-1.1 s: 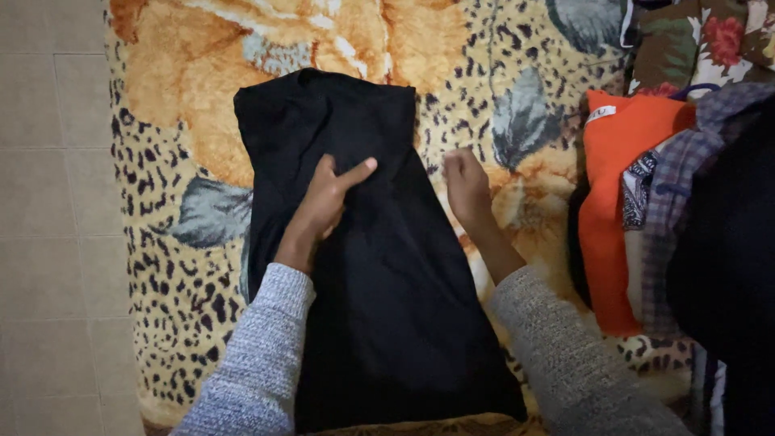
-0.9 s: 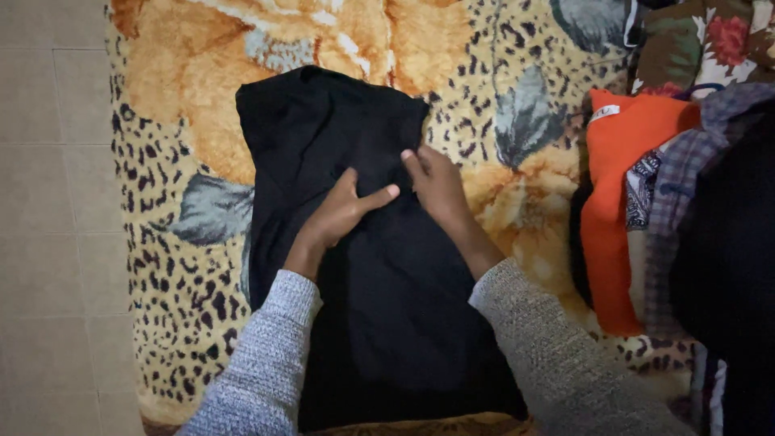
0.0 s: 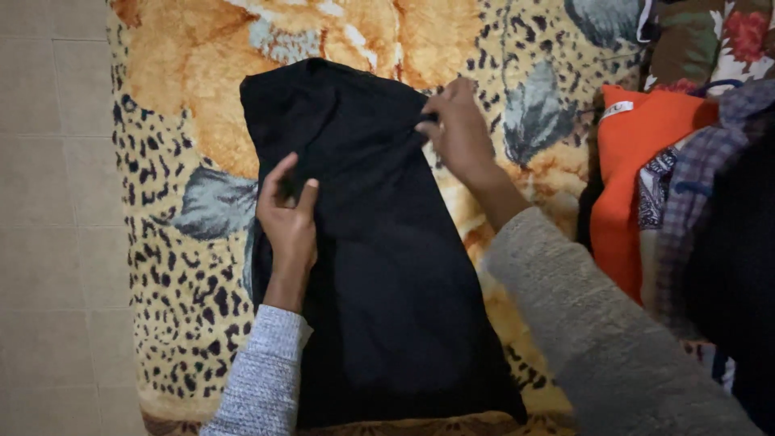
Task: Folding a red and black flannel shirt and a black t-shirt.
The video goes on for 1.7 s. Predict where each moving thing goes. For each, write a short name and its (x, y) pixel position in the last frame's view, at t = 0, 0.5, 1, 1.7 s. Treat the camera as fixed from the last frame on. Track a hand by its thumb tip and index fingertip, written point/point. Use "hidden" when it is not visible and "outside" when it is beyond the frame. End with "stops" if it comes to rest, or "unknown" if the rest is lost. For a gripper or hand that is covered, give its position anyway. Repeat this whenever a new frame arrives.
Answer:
left hand: (321, 183)/(301, 157) (322, 196)/(317, 180) (329, 192)/(325, 170) (413, 185)/(407, 157)
right hand: (422, 126)/(427, 109) (454, 107)/(461, 94) (402, 184)/(417, 139) (441, 170)/(445, 183)

